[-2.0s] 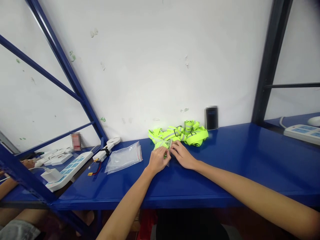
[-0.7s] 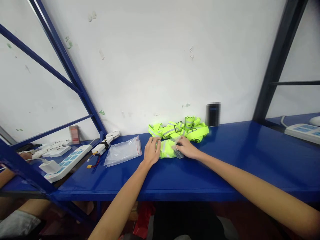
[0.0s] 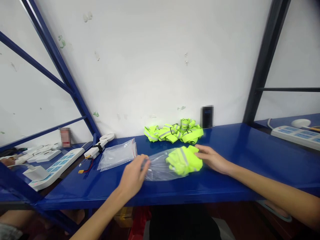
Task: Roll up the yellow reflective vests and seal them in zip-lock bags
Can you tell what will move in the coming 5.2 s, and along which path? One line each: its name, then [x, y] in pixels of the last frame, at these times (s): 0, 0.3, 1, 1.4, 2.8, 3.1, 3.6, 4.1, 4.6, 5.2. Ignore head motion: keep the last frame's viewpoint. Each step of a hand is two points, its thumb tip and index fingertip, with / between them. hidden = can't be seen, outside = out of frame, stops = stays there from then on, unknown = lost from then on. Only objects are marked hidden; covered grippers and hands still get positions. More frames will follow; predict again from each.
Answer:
yellow reflective strap vest: [185, 161] [191, 136] [175, 150] [174, 152] hidden [169, 151] [172, 156] [177, 169] [177, 171] [175, 175]
clear zip-lock bag: [162, 166] [117, 149] stops
left hand: [147, 162]/[148, 160] [108, 144]/[108, 145] [110, 147]/[110, 144] [127, 158]/[124, 151] [173, 160]/[179, 155] [162, 154]/[164, 143] [158, 141]/[158, 136] [161, 144]/[161, 137] [161, 143]/[160, 146] [161, 143]/[163, 152]
right hand: [195, 152]/[188, 150] [195, 134]/[192, 130] [182, 138]/[180, 136] [178, 145]/[174, 143] unknown

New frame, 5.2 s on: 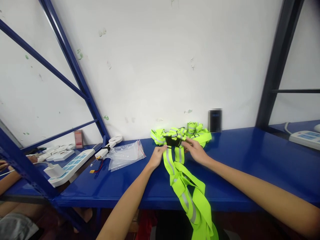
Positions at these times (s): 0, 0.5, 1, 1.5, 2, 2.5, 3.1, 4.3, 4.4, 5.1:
yellow reflective strap vest: [182, 180] [184, 184] [179, 178] [180, 180] [180, 182] [181, 186] [183, 185] [184, 179] [185, 178] [185, 174]
left hand: [168, 146]/[170, 156] [169, 147]/[166, 142] [169, 141]/[164, 137] [172, 145]/[170, 137] [174, 145]/[171, 137] [169, 144]/[170, 138] [177, 152]/[178, 146] [176, 146]/[174, 141] [176, 146]/[175, 141] [173, 145]/[168, 137]
right hand: [183, 143]/[179, 142] [182, 142]/[179, 146] [174, 144]/[173, 142] [177, 144]/[177, 136] [175, 148]/[174, 143] [174, 149]/[173, 144] [178, 148]/[181, 133] [181, 143]/[176, 140] [183, 142]/[178, 139] [180, 146]/[179, 132]

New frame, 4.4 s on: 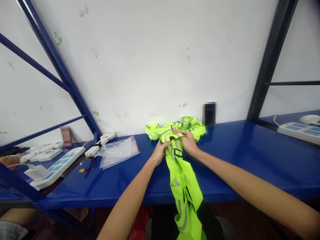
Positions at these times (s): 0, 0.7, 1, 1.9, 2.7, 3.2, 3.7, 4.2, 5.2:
yellow reflective strap vest: [180, 173] [180, 170] [175, 170] [174, 162] [167, 156] [166, 155] [168, 151] [170, 144] [169, 147]
left hand: [171, 142]/[170, 136] [167, 141]/[163, 133] [165, 141]/[161, 135] [163, 136]/[162, 131] [172, 142]/[172, 142] [163, 134]/[174, 142] [169, 145]/[168, 140] [173, 147]/[174, 142] [159, 147]/[165, 137]
right hand: [178, 137]/[173, 134] [175, 141]/[173, 127] [172, 144]/[167, 135] [174, 137]/[175, 130] [176, 135]/[177, 128] [178, 140]/[171, 136] [172, 143]/[169, 135] [184, 141]/[173, 130] [170, 157]/[167, 144]

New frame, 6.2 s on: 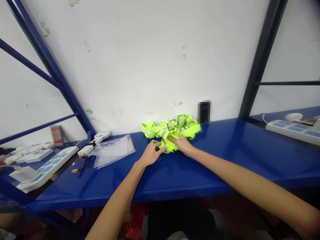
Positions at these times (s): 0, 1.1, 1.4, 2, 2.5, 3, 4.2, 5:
yellow reflective strap vest: [170, 143] [167, 147] [167, 146] [173, 150] [168, 151] [169, 148] [178, 136] [175, 142]
clear zip-lock bag: [114, 149] [114, 149] [114, 149] [114, 149] [114, 149] [118, 145] [151, 140] [155, 149]
left hand: [167, 148]/[165, 151] [167, 148]/[163, 142] [166, 149]/[163, 141] [173, 157]/[174, 147] [154, 142]/[151, 130] [125, 138]/[125, 139] [173, 150]/[173, 138] [178, 155]/[172, 134]
right hand: [168, 138]/[167, 140] [168, 143]/[164, 145] [164, 143]/[162, 143] [170, 135]/[168, 138] [168, 137]/[171, 144] [168, 135]/[177, 141] [181, 122]/[184, 131] [176, 130]/[176, 135]

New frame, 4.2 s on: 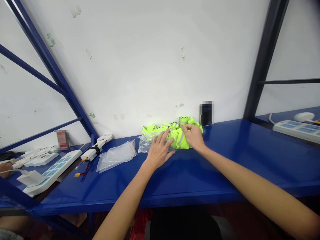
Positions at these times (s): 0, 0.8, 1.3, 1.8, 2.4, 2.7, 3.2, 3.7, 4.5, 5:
yellow reflective strap vest: [179, 139] [177, 145] [173, 148] [174, 146] [176, 147] [174, 146] [173, 149] [167, 145] [156, 149] [159, 150]
clear zip-lock bag: [151, 143] [155, 152] [153, 154] [153, 152] [155, 152] [155, 151] [158, 151] [157, 148] [162, 150] [163, 150]
left hand: [175, 153]/[174, 141] [180, 159]/[173, 137] [177, 159]/[172, 140] [177, 158]/[173, 139] [181, 156]/[174, 136] [180, 153]/[172, 138] [180, 155]/[176, 142] [178, 153]/[170, 139] [184, 160]/[180, 142] [164, 140]/[165, 136]
right hand: [182, 125]/[185, 134] [177, 133]/[177, 137] [170, 139]/[173, 142] [172, 137]/[173, 137] [177, 135]/[180, 139] [174, 134]/[180, 142] [172, 135]/[170, 133] [169, 147]/[164, 140] [170, 148]/[168, 149] [170, 147]/[170, 148]

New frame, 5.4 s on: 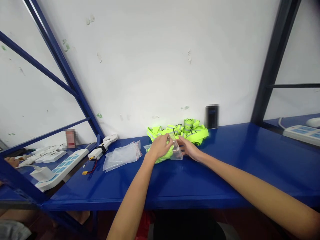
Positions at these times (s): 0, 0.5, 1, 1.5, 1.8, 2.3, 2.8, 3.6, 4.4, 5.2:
left hand: [172, 139]/[170, 141] [164, 136]/[163, 140] [163, 136]/[162, 141] [165, 135]/[165, 139] [173, 138]/[174, 138] [173, 138]/[175, 139] [173, 140]/[174, 140] [170, 138]/[171, 140] stops
right hand: [176, 138]/[172, 144] [174, 147]/[175, 147] [176, 145]/[176, 151] [177, 142]/[177, 143] [173, 143]/[172, 144] [174, 143]/[174, 144] [175, 143]/[173, 145] [174, 146]/[176, 150] [174, 146]/[175, 150] [173, 145]/[173, 147]

